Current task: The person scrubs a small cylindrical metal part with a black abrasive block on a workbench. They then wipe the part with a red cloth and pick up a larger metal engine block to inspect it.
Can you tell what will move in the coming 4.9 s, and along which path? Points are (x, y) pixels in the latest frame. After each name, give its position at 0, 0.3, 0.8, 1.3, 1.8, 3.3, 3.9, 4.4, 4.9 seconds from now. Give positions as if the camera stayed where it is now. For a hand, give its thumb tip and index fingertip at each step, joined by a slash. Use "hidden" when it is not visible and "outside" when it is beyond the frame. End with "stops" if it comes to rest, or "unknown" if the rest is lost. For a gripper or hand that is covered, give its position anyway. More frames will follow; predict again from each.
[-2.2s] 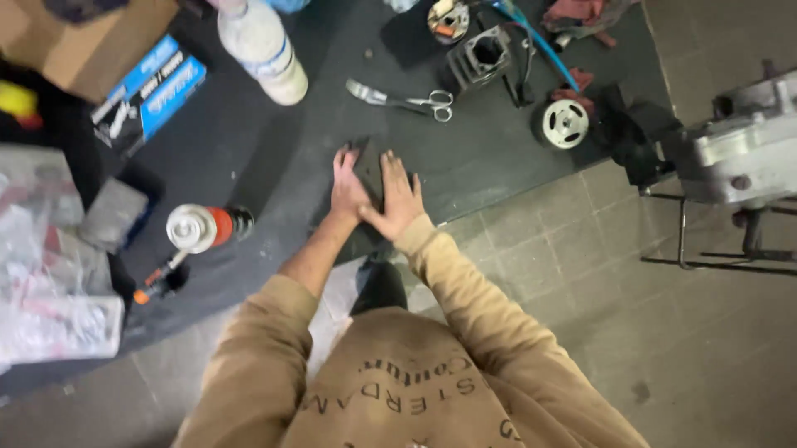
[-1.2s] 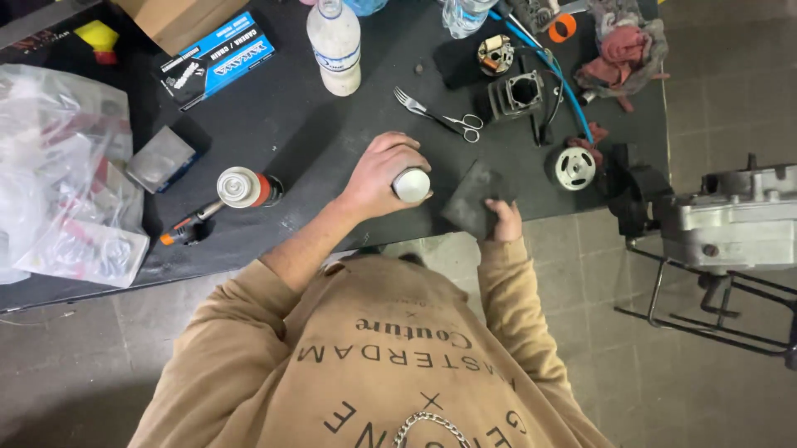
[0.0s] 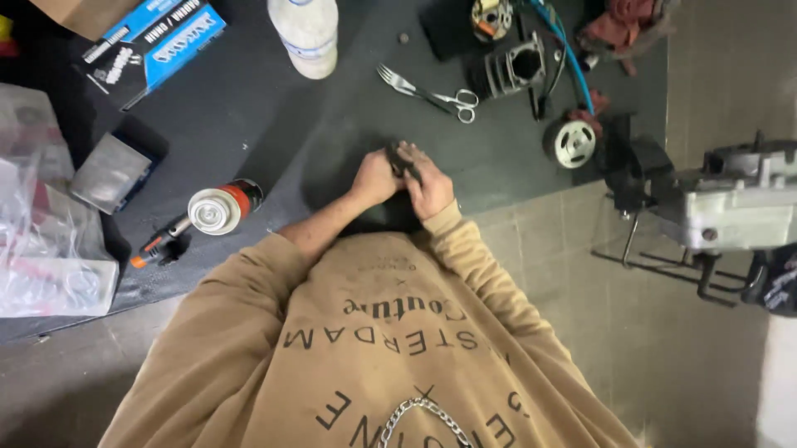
black abrasive block: (402, 162) (396, 171) (410, 159) (408, 163) (410, 164) (410, 172) stops
right hand: (408, 173)/(402, 149) (402, 189)/(389, 164) (412, 166)/(405, 143) (412, 175)/(401, 149) (415, 174)/(408, 150) (415, 191)/(403, 164) stops

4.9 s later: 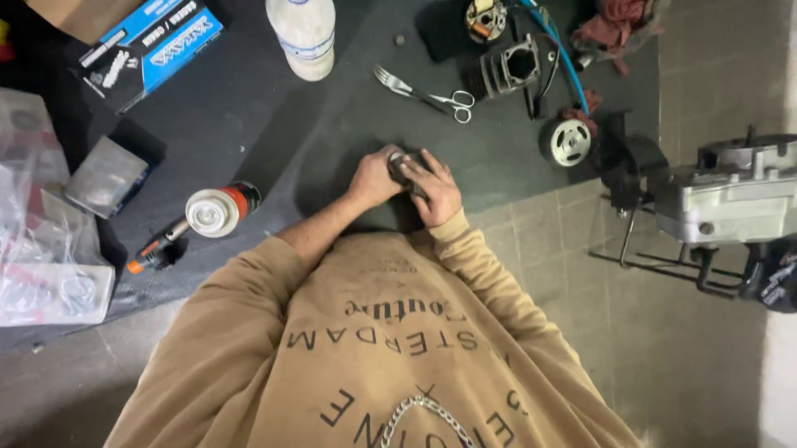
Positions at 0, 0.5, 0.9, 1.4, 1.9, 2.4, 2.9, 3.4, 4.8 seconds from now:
small silver cylindrical piston: (396, 165) (396, 169) (394, 165) (399, 171) (400, 176) (411, 197) hidden hidden hidden
black abrasive block: (411, 175) (407, 167) (403, 167) (410, 166) (475, 164) (486, 194) (406, 197) (402, 236) (414, 199)
left hand: (413, 176)/(402, 158) (411, 183)/(401, 156) (413, 175)/(403, 160) (412, 185)/(404, 160) (417, 191)/(413, 163) (427, 210)/(422, 171) (421, 225)/(418, 177) (428, 237)/(449, 186) (427, 189)/(428, 178)
right hand: (416, 196)/(404, 168) (410, 179)/(400, 152) (411, 186)/(398, 159) (414, 177)/(404, 154) (485, 167)/(479, 170) (510, 195)/(504, 166) (414, 239)/(402, 175) (403, 242)/(391, 174) (418, 215)/(421, 146)

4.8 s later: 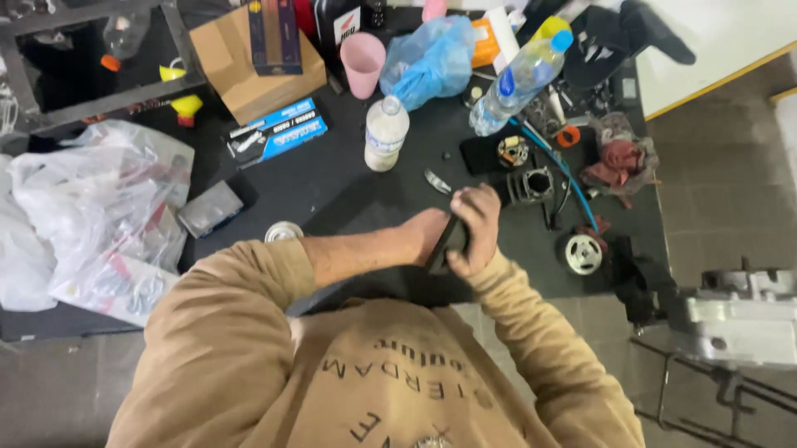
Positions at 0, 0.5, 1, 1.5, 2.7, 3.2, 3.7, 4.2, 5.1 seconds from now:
black abrasive block: (445, 239) (471, 239) (480, 227) (479, 221) (515, 282) (501, 256) (428, 250) (463, 222) (487, 218)
left hand: (453, 256)/(455, 246) (446, 263)/(448, 251) (463, 239)/(465, 229) (458, 234)/(464, 220) (457, 272)/(464, 217) (456, 266)/(463, 231) (445, 247)/(449, 229) (455, 212)/(466, 204) (477, 206)/(474, 202)
right hand: (446, 252)/(455, 201) (472, 212)/(473, 199) (503, 212)/(482, 207) (501, 204)/(487, 190) (545, 262)/(511, 240) (535, 229)/(496, 209) (500, 221)/(487, 204) (469, 218)/(473, 196) (517, 195)/(490, 187)

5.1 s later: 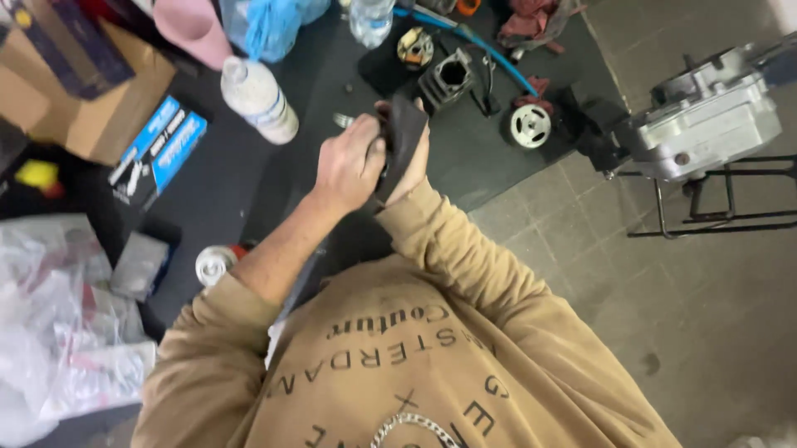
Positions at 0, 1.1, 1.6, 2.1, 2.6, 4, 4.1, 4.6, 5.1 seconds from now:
small silver cylindrical piston: hidden hidden (382, 149) (374, 178) (315, 181) (348, 169) (350, 168) (345, 168) (340, 168)
black abrasive block: (401, 146) (392, 158) (402, 147) (393, 158) (414, 217) (317, 179) (328, 153) (319, 159) (313, 164)
left hand: (380, 140)/(377, 136) (374, 153)/(379, 145) (379, 146)/(382, 139) (367, 156)/(364, 153) (290, 136)/(314, 158) (337, 137)/(344, 119) (325, 139)/(342, 123) (327, 138)/(338, 118) (338, 141)/(336, 122)
right hand: (419, 105)/(387, 111) (356, 192)/(353, 141) (403, 119)/(371, 104) (386, 132)/(366, 129) (435, 194)/(417, 192) (328, 199)/(312, 116) (326, 195)/(315, 112) (312, 195)/(307, 113) (309, 200)/(308, 115)

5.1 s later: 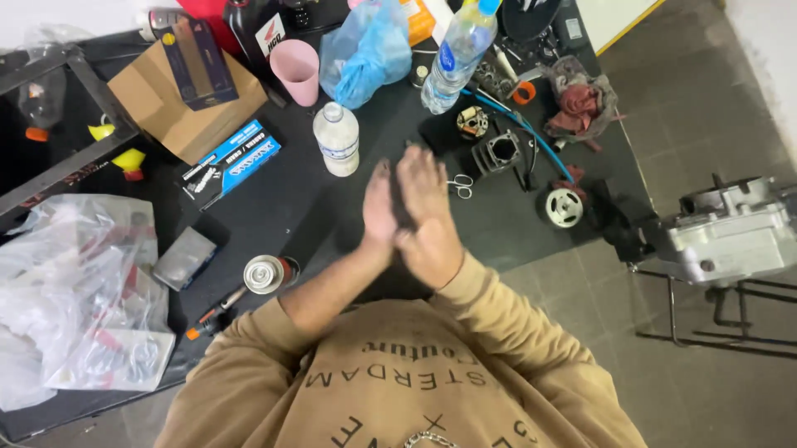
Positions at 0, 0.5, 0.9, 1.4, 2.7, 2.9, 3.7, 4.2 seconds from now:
small silver cylindrical piston: (408, 207) (408, 205) (398, 168) (409, 180) (417, 199) (414, 193) (388, 175) (398, 187)
black abrasive block: (401, 199) (416, 193) (388, 218) (418, 208) (448, 192) (445, 201) (412, 216) (478, 205)
left hand: (408, 184)/(408, 168) (391, 173)/(411, 166) (380, 150)/(399, 145) (395, 163)/(411, 160) (390, 161)/(408, 161) (392, 168)/(409, 167) (368, 132)/(386, 148) (379, 145)/(398, 164)
right hand: (390, 229)/(407, 159) (403, 238)/(424, 156) (400, 266)/(422, 162) (421, 261)/(452, 146) (413, 279)/(435, 166) (413, 258)/(442, 155) (389, 250)/(441, 186) (489, 219)/(513, 192)

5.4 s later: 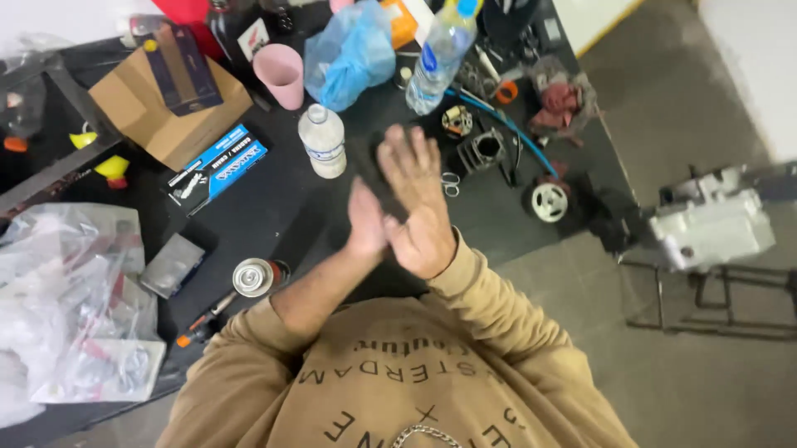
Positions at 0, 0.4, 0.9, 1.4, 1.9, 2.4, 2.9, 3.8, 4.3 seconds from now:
small silver cylindrical piston: hidden (382, 204) (383, 203) (372, 202) (374, 190) (363, 217) (373, 202) (418, 216) (451, 226)
black abrasive block: (377, 174) (394, 192) (392, 189) (458, 237) (436, 256) (442, 252) (442, 252) hidden hidden
red cloth: (555, 106) (555, 106) (555, 106) (555, 106) (555, 106) (555, 106) (561, 96) (476, 173) (499, 202)
left hand: (377, 178)/(386, 160) (350, 156)/(375, 152) (355, 167)/(371, 159) (351, 156)/(371, 172) (356, 152)/(374, 166) (348, 203)/(363, 207) (361, 185)/(374, 190) (451, 184)/(470, 169) (440, 189)/(460, 202)
right hand: (385, 217)/(393, 149) (383, 224)/(394, 158) (386, 224)/(389, 162) (475, 209)/(450, 212) (449, 246)/(464, 231) (559, 152)/(567, 144) (564, 116)/(580, 103) (477, 194)/(481, 167) (528, 170)/(497, 168)

